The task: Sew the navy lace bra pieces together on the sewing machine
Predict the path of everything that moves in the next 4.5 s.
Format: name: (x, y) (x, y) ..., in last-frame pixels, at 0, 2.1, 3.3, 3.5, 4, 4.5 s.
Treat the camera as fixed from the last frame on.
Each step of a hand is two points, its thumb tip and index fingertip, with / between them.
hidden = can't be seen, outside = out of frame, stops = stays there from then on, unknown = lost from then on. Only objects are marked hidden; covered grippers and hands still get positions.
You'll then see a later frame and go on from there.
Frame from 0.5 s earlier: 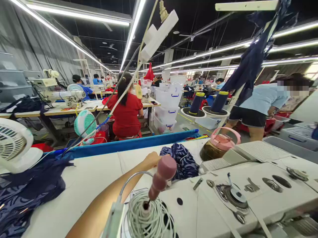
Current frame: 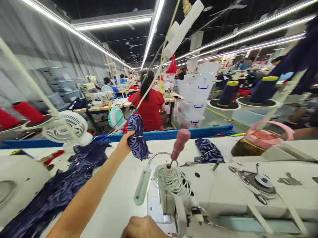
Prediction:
stack of navy lace cup pieces: (138, 138) (106, 237) outside outside outside outside
left hand: (135, 131)/(137, 131) (92, 219)/(104, 211) outside outside outside outside

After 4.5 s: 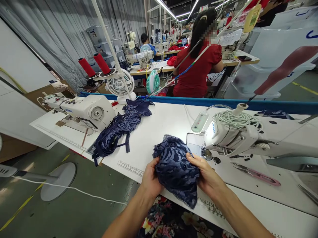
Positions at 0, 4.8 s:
stack of navy lace cup pieces: (177, 169) (165, 121)
left hand: (162, 156)/(170, 155) (183, 146)/(186, 148)

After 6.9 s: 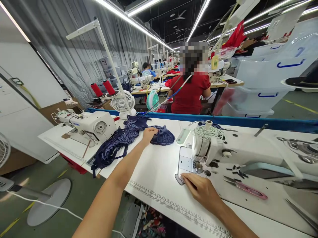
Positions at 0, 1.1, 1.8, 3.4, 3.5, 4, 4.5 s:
navy lace bra cup piece: hidden (173, 169) (176, 155) stops
left hand: (159, 127)/(158, 128) (178, 165)/(179, 160) (189, 167)/(195, 161) (182, 165)/(188, 167) (185, 166)/(190, 167) (191, 170)/(190, 175) (191, 168)/(191, 175)
right hand: (186, 179)/(181, 178) (188, 172)/(190, 178) (198, 180)/(192, 175) (219, 172)/(219, 175) (212, 173)/(212, 177) (198, 176)/(197, 178) (197, 176)/(195, 177)

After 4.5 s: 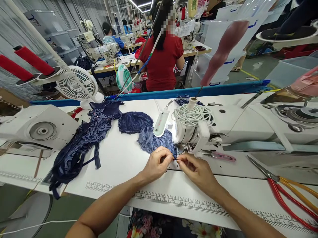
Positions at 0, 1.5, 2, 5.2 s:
left hand: (172, 155)/(173, 162) (171, 155)/(172, 159) (171, 155)/(171, 159) (165, 153)/(174, 147)
right hand: (179, 161)/(178, 163) (187, 160)/(181, 158) (185, 161)/(178, 159) unknown

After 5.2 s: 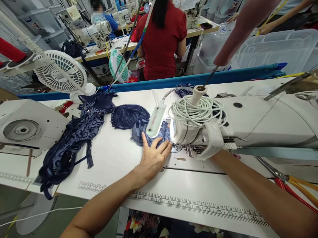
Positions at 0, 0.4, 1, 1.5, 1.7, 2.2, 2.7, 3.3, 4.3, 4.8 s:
navy lace bra cup piece: (152, 133) (151, 133) (150, 133) (150, 133) (151, 134) (151, 134) (151, 134) (150, 137) (154, 191) (141, 205)
left hand: (161, 151)/(172, 144) (159, 150)/(172, 145) (161, 148)/(172, 143) (157, 148)/(172, 143) (158, 151)/(172, 147) (159, 154)/(172, 148) (158, 151)/(172, 146) (158, 145)/(163, 147) (152, 176)/(154, 177) (136, 181)/(135, 182)

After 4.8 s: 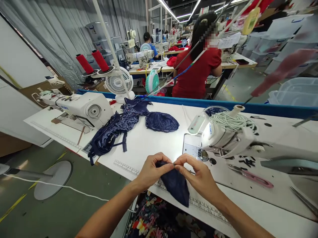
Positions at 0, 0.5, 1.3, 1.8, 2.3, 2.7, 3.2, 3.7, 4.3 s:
navy lace bra cup piece: (175, 182) (142, 186) (161, 171) (171, 183) (185, 194) (188, 196) (178, 187) (181, 182) (181, 181)
navy lace bra cup piece: hidden (157, 120) (179, 164) (191, 177) (193, 196) (194, 197) (182, 190) (186, 184) (186, 182)
left hand: (174, 164)/(170, 167) (148, 161)/(147, 165) (166, 153)/(165, 154) (173, 162)/(173, 165) (198, 174)/(194, 175) (201, 174)/(194, 177) (173, 171)/(175, 174) (188, 160)/(189, 162) (188, 159)/(188, 161)
right hand: (177, 163)/(177, 166) (162, 123)/(162, 124) (187, 148)/(178, 147) (203, 172)/(200, 173) (199, 176)/(195, 174) (201, 178)/(195, 175) (182, 175)/(178, 177) (195, 160)/(192, 160) (209, 162)/(206, 159)

